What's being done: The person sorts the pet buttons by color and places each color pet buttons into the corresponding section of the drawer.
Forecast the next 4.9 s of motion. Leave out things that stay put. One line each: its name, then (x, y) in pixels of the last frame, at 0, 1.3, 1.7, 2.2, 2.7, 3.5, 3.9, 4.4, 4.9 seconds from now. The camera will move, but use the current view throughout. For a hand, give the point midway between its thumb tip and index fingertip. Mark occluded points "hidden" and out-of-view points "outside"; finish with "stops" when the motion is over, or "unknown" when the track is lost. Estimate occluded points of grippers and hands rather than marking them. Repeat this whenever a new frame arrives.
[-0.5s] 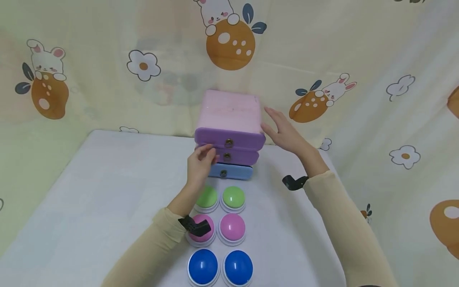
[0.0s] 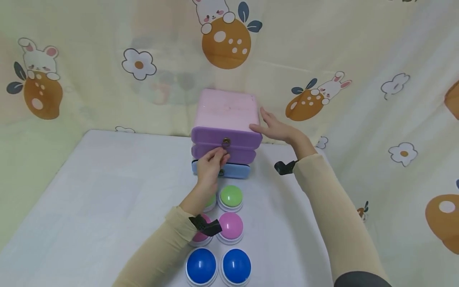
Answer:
purple drawer with metal knob: (227, 139) (227, 138) (226, 140) (227, 147) (225, 153) stops
left hand: (231, 149) (232, 143) (232, 146) (231, 156) (230, 167) (231, 172) (228, 174) (207, 184) (212, 195)

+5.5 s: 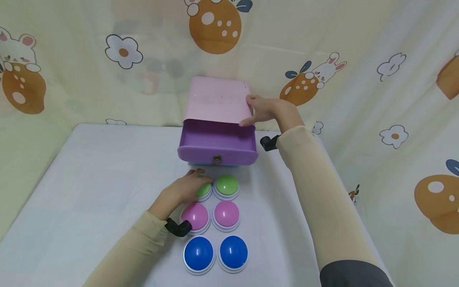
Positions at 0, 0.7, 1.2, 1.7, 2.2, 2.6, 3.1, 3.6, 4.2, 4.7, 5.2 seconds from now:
green pet button: (203, 189) (201, 188) (198, 189) (195, 186) (205, 160) (203, 138) (202, 130) (200, 134) (208, 136) (206, 140) (206, 142)
left hand: (215, 188) (212, 187) (211, 188) (210, 184) (218, 156) (215, 135) (214, 128) (212, 135) (219, 137) (218, 140) (218, 142)

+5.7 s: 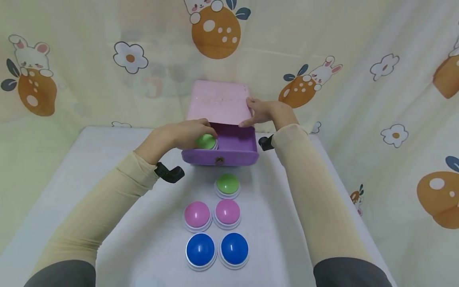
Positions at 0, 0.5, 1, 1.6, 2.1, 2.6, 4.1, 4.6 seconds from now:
left hand: (216, 142) (216, 142) (216, 141) (214, 135) (231, 186) (231, 186) (244, 192) (241, 192)

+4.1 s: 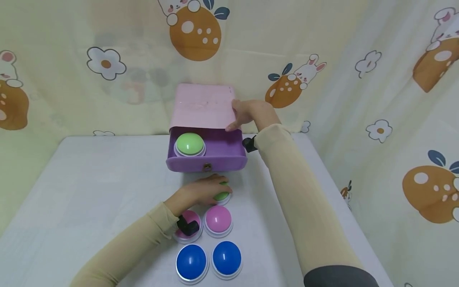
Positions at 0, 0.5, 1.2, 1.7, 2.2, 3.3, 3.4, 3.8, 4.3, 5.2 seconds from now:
green pet button: (219, 192) (218, 192) (213, 192) (212, 191) (213, 196) (213, 180) (212, 175) (209, 153) (214, 131) (227, 144)
left hand: (233, 197) (230, 197) (225, 196) (224, 196) (225, 201) (225, 191) (223, 186) (220, 163) (226, 142) (235, 151)

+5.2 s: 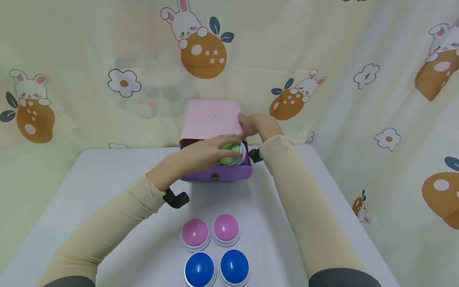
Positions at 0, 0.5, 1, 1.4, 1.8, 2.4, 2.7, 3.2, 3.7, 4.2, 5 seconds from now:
purple drawer with metal knob: (217, 169) (217, 169) (217, 169) (217, 169) (217, 169) (217, 169) (217, 169) (217, 169) (217, 169) (206, 163) hidden
green pet button: (232, 153) (233, 157) (233, 158) (235, 158) (235, 157) (236, 159) (233, 159) (215, 150) stops
left hand: (240, 160) (240, 163) (239, 165) (240, 167) (241, 166) (241, 163) (242, 162) (222, 155) (187, 152) (186, 152) unknown

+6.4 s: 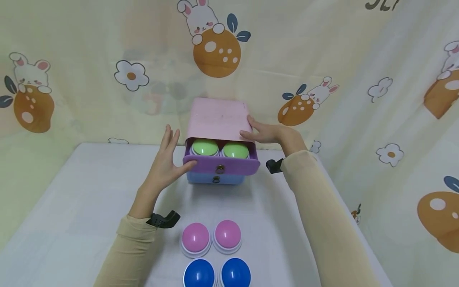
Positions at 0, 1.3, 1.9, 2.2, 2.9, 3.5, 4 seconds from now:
purple drawer with metal knob: (221, 161) (220, 155) (220, 154) (220, 153) (219, 150) (220, 147) (220, 145)

